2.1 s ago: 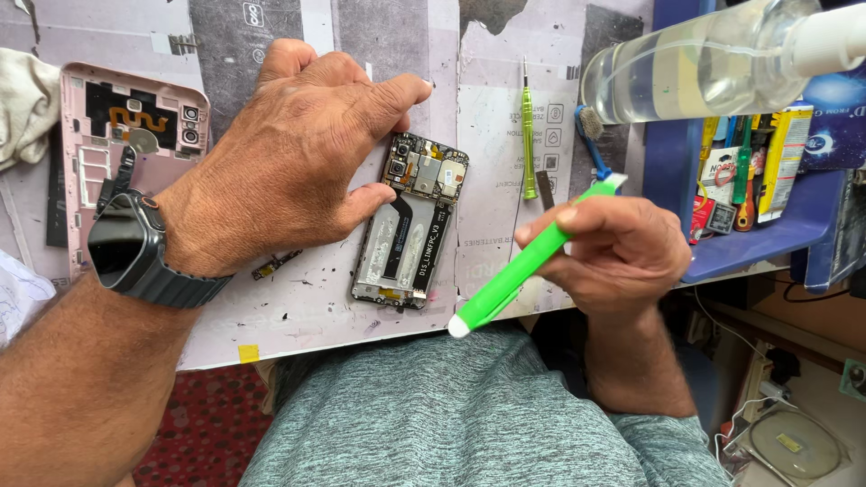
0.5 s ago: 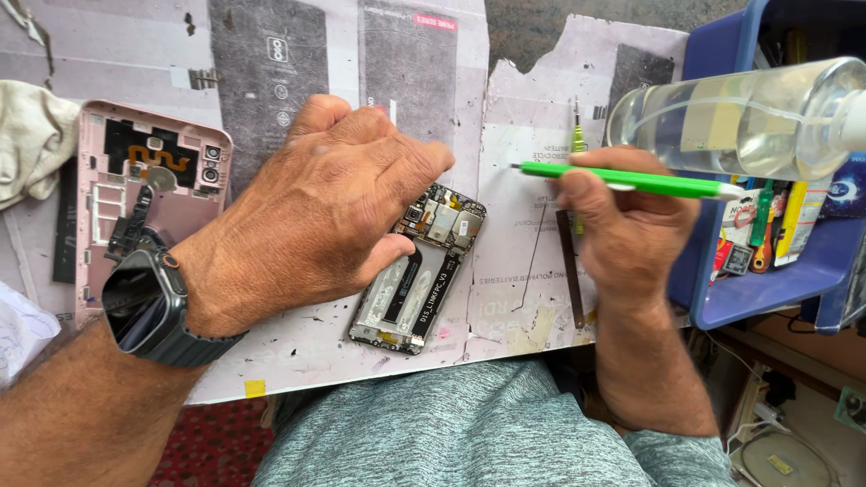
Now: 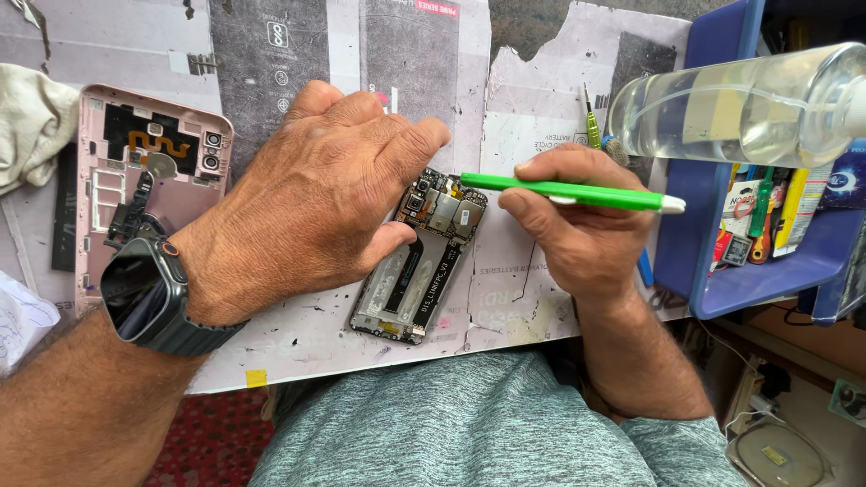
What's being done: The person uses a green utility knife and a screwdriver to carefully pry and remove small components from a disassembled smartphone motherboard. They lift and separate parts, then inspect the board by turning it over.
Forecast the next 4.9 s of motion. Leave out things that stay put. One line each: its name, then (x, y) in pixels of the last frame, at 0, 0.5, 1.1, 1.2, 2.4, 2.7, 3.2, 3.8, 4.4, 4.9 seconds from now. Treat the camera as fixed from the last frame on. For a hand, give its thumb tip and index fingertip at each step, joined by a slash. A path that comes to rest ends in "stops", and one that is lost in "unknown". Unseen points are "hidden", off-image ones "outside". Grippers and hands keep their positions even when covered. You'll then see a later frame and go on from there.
green utility knife: (568, 192) (545, 161) (548, 159) (548, 159) (540, 129) (538, 129) (536, 129) (601, 173) (579, 283) (586, 279)
left hand: (410, 237)/(445, 131) (402, 244)/(427, 136) (403, 241)/(429, 132) (404, 243)/(429, 134) (410, 245)/(425, 170) (410, 246)/(425, 171) (408, 249)/(422, 174) (411, 248)/(414, 180) (409, 242)/(422, 169) (401, 249)/(421, 166)
right hand: (519, 201)/(532, 171) (504, 170)/(508, 150) (506, 169)/(510, 149) (506, 170)/(509, 150) (504, 141)/(504, 138) (505, 138)/(503, 138) (507, 140)/(502, 140) (565, 187)/(557, 164) (533, 274)/(564, 253) (542, 263)/(569, 243)

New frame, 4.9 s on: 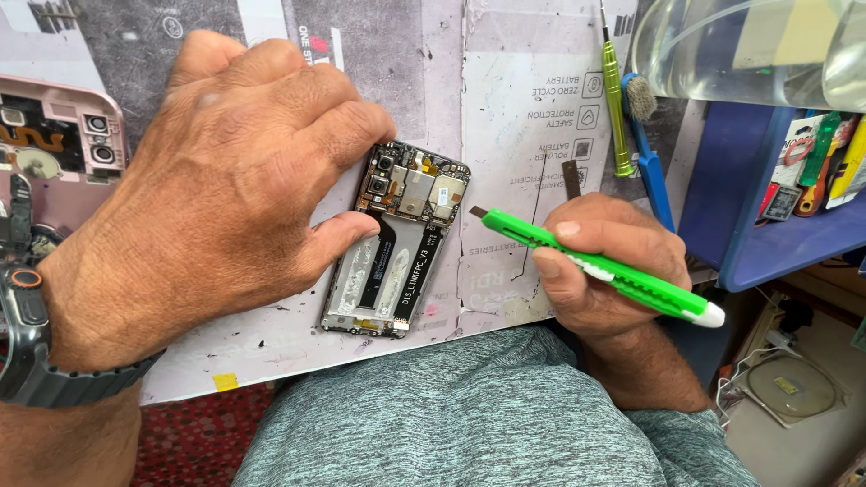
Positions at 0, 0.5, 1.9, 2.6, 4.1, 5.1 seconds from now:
green utility knife: (595, 265) (597, 252) (499, 183) (488, 264) (455, 146) (455, 146)
yellow-green precision screwdriver: (616, 100) (616, 100) (616, 100) (616, 100) (618, 97) (499, 169)
opened smartphone with motherboard: (395, 241) (396, 242) (408, 215) (401, 253) (405, 247) (393, 252)
left hand: (369, 233)/(384, 130) (370, 238)/(385, 132) (331, 259)/(327, 135) (315, 312)/(312, 295) (382, 250)/(356, 191) (375, 249)/(361, 189)
right hand: (542, 244)/(576, 221) (547, 231)/(583, 214) (454, 199)/(478, 148) (475, 254)/(462, 244) (600, 148)/(586, 121) (472, 192)/(560, 113)

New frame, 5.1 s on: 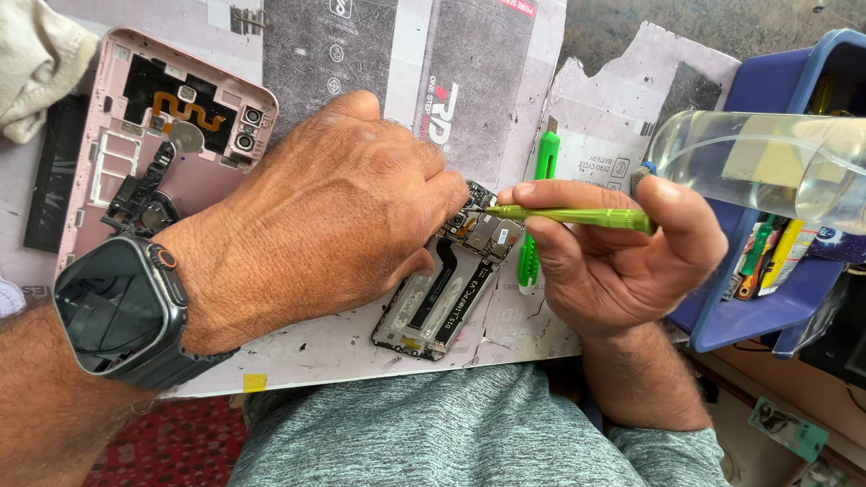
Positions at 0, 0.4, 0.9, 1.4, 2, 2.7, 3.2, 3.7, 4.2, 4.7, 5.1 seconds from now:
yellow-green precision screwdriver: (566, 215) (566, 207) (566, 212) (555, 212) (560, 222) (561, 220) (563, 213) (578, 206) (579, 200) (583, 186) (650, 168)
left hand: (432, 267)/(433, 210) (431, 266)/(431, 209) (432, 269)/(432, 209) (430, 270)/(429, 209) (432, 273)/(433, 214) (434, 269)/(433, 226) (433, 262)/(422, 235) (434, 255)/(422, 236) (439, 258)/(425, 237) (437, 263)/(427, 234) (431, 266)/(422, 228)
right hand: (542, 231)/(657, 184) (539, 216)/(653, 182) (538, 226)/(648, 184) (516, 218)/(629, 193) (526, 225)/(637, 202) (527, 222)/(638, 203) (530, 220)/(640, 191) (547, 211)/(655, 182) (551, 201)/(655, 170) (564, 185)/(649, 148) (628, 167)/(711, 99)

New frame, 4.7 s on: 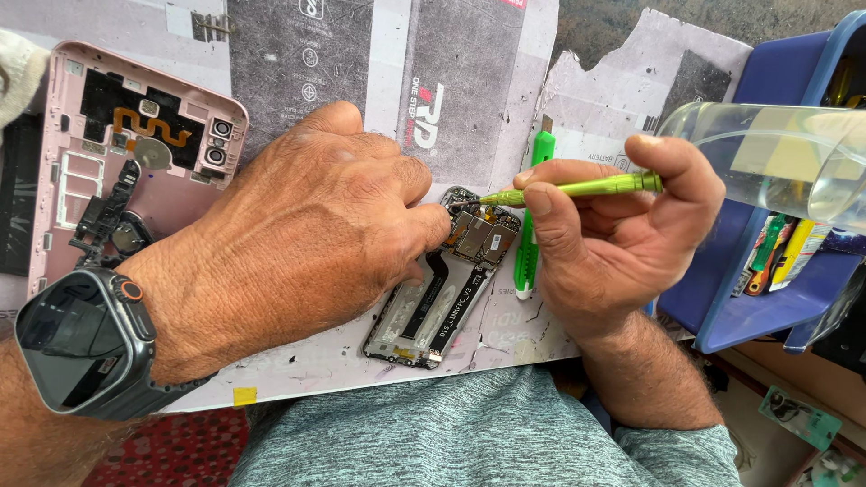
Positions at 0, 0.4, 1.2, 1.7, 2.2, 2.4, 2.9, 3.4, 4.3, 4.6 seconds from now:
green utility knife: (532, 212) (532, 212) (548, 212) (579, 280) (574, 300) (568, 296) (594, 316) (613, 298) (580, 283) (575, 279)
yellow-green precision screwdriver: (570, 189) (642, 168) (610, 181) stops
opened smartphone with motherboard: (442, 279) (439, 279) (439, 278) (485, 275) (495, 247) (476, 234) (475, 224) (475, 224) (492, 234) (483, 231)
left hand: (421, 272)/(409, 243) (417, 274)/(406, 236) (427, 271)/(411, 230) (472, 345)/(456, 243) (417, 255)/(495, 181) (409, 213)/(524, 160) (445, 192)/(523, 129) (427, 134)/(523, 10) (404, 29)/outside (383, 72)/(318, 1)
right hand: (550, 188)/(637, 149) (619, 167)/(703, 95) (535, 206)/(558, 209) (565, 255)/(586, 219) (555, 262)/(542, 245) (550, 263)/(542, 245) (542, 288)/(572, 256) (534, 285)/(579, 250) (496, 295)/(563, 245) (495, 291)/(559, 240)

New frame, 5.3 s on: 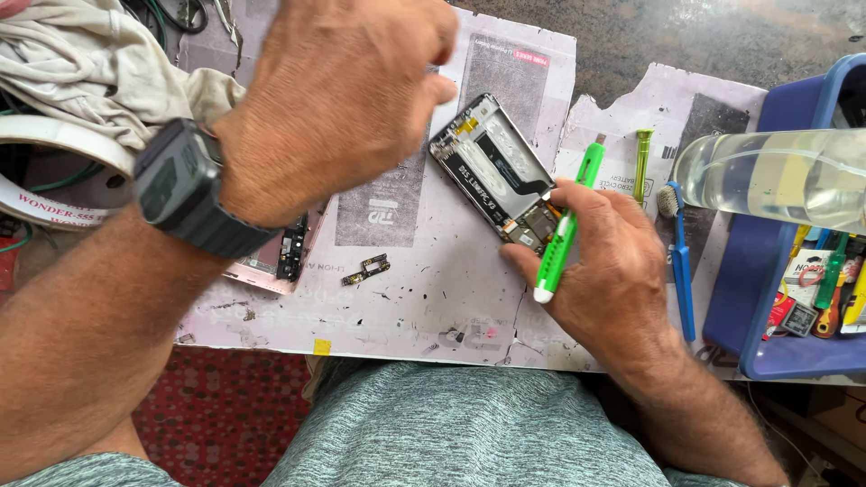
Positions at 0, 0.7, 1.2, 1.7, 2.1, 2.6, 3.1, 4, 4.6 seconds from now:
green utility knife: (570, 219) (664, 245) (644, 286) (637, 290) (648, 284) (631, 278) (622, 283) stops
opened smartphone with motherboard: (499, 176) (511, 188) (514, 170) (517, 163) (515, 165) (509, 166) (510, 170) (501, 181) (496, 181)
left hand: (452, 102)/(430, 74) (494, 206)/(485, 143) (507, 197)/(499, 89) (511, 205)/(504, 77) (511, 203)/(499, 77) (503, 205)/(497, 95) (497, 210)/(507, 105) (485, 205)/(508, 103) (483, 203)/(504, 105)
right hand: (509, 256)/(558, 192) (600, 255)/(640, 211) (611, 274)/(624, 253) (604, 275)/(625, 255) (617, 274)/(639, 252) (597, 268)/(617, 248) (588, 278)/(606, 257) (590, 275)/(605, 253) (588, 270)/(604, 249)

